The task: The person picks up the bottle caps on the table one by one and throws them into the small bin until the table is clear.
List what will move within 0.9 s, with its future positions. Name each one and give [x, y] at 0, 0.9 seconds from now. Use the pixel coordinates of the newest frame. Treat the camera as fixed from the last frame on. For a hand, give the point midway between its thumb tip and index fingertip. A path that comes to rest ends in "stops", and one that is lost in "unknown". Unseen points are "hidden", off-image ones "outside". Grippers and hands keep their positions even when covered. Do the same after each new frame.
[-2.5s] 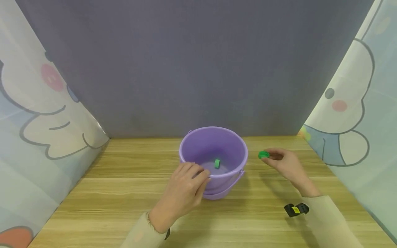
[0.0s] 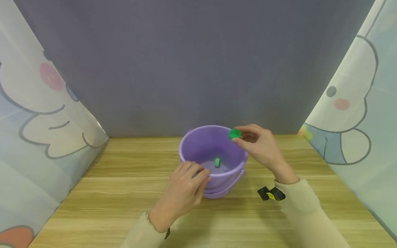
green bottle cap: [234, 134] [226, 135]
right hand: [236, 137] [226, 137]

